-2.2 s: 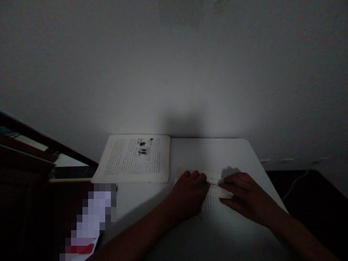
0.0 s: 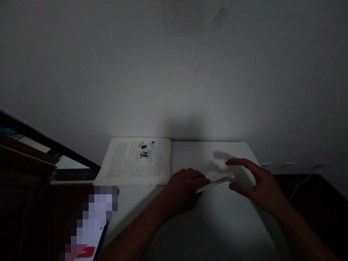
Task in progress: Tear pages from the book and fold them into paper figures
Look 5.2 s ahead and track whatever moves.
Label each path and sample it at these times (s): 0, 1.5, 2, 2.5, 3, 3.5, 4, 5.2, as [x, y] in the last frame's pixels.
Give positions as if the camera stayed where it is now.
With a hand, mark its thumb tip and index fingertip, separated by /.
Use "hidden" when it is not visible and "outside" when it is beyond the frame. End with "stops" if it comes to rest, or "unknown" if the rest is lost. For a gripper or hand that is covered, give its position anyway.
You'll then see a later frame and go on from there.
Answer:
folded printed book page: [212, 181] [207, 152] [235, 192] [234, 191] [216, 168] [213, 171] [211, 174] [205, 178]
left hand: [203, 191]/[213, 184] [204, 181]/[203, 186] [200, 190]/[204, 188] [202, 194]/[205, 191] [203, 188]/[203, 193] [201, 190]/[202, 194] [199, 190]/[198, 197] [187, 181]/[183, 189]
right hand: [229, 183]/[229, 163] [206, 182]/[206, 175] unknown

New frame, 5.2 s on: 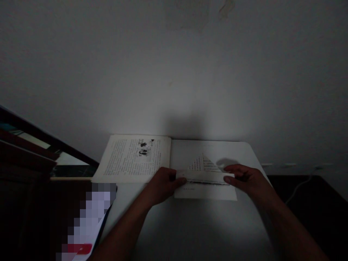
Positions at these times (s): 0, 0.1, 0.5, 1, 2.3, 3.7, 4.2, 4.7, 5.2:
folded printed book page: [204, 178] [205, 179] [205, 176] [202, 186] [194, 182] [192, 188] [205, 188] [206, 193] [198, 203]
left hand: [186, 180]/[182, 189] [186, 179]/[181, 188] [178, 178]/[185, 175] [179, 189]/[187, 187] [188, 190]/[184, 186] [180, 187]/[179, 186] [184, 197]/[185, 195] [192, 209]/[189, 209] [192, 181]/[184, 168]
right hand: [226, 180]/[224, 170] [226, 181]/[224, 171] [230, 178]/[227, 177] [218, 190]/[208, 183] [199, 196]/[188, 190] [199, 191]/[194, 181] [221, 175]/[221, 166] [212, 175]/[215, 164] [207, 185]/[210, 174]

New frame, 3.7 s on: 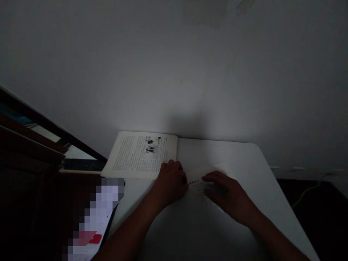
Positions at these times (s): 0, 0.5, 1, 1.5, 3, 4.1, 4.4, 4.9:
folded printed book page: [199, 186] [212, 186] [214, 192] [206, 201] [197, 224] [200, 227] [202, 229] [202, 223]
left hand: [187, 185]/[185, 184] [191, 194]/[191, 192] [198, 207]/[195, 206] [199, 179]/[191, 166] [208, 192]/[205, 184] [205, 189]/[205, 189] [206, 194]/[208, 195] [203, 184]/[203, 185]
right hand: [207, 190]/[202, 179] [228, 175]/[228, 166] [219, 175]/[223, 164] [215, 184]/[218, 173] [207, 193]/[207, 194] [207, 194]/[205, 194] [207, 194]/[206, 195] [207, 191]/[204, 189]

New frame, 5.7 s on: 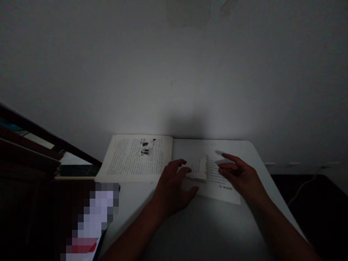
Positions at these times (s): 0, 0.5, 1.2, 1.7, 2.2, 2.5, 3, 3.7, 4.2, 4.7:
folded printed book page: [209, 181] [205, 177] [204, 171] [203, 170] [203, 169] [203, 169] [202, 170] stops
left hand: [194, 189]/[191, 172] [198, 193]/[197, 181] [192, 181]/[192, 184] [197, 178]/[193, 177] [197, 178]/[191, 173] [201, 178]/[192, 172] [189, 177]/[189, 170] [182, 176]/[182, 167] [180, 178]/[178, 167] [176, 175]/[178, 172]
right hand: [220, 170]/[222, 156] [223, 195]/[218, 176] [217, 183]/[211, 181] [214, 177]/[211, 177] [205, 179]/[213, 177] [203, 178]/[214, 178] [209, 180]/[212, 176] [217, 180]/[217, 175] [230, 182]/[232, 175] [229, 183]/[230, 178]

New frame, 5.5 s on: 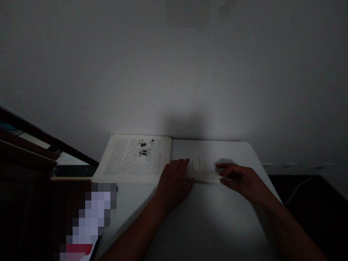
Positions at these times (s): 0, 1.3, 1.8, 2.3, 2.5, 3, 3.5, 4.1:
folded printed book page: [201, 172] [202, 179] [195, 178] stops
left hand: [192, 181]/[190, 161] [182, 184]/[185, 184] [184, 180]/[185, 183] [184, 180]/[187, 175] [185, 177]/[187, 178] [187, 178]/[186, 178] [191, 182]/[186, 180] [184, 175]/[182, 175]
right hand: [222, 180]/[225, 180] [224, 188]/[210, 185] [199, 187]/[194, 181] [200, 186]/[195, 182] [200, 187]/[193, 180] [200, 187]/[190, 177] stops

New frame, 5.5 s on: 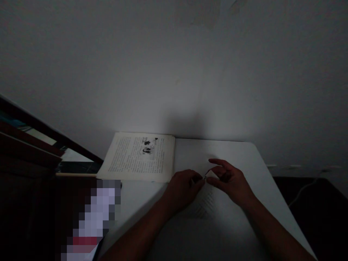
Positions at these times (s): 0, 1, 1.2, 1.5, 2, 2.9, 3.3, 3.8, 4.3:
folded printed book page: [201, 202] [199, 207] [200, 209] [200, 213] [198, 211] [199, 208] [198, 197] [201, 186] [203, 183]
left hand: [204, 182]/[203, 183] [203, 182]/[203, 186] [203, 183]/[204, 187] [205, 183]/[205, 188] [203, 181]/[204, 187] [201, 177]/[202, 184] [195, 169]/[196, 175] [195, 171]/[198, 169] [200, 175]/[204, 174]
right hand: [209, 179]/[209, 162] [209, 182]/[209, 180] [208, 182]/[209, 181] [207, 184]/[208, 184] [206, 185]/[206, 183] [207, 183]/[207, 183] [207, 183]/[205, 184] [212, 176]/[211, 175] [214, 173]/[213, 172]

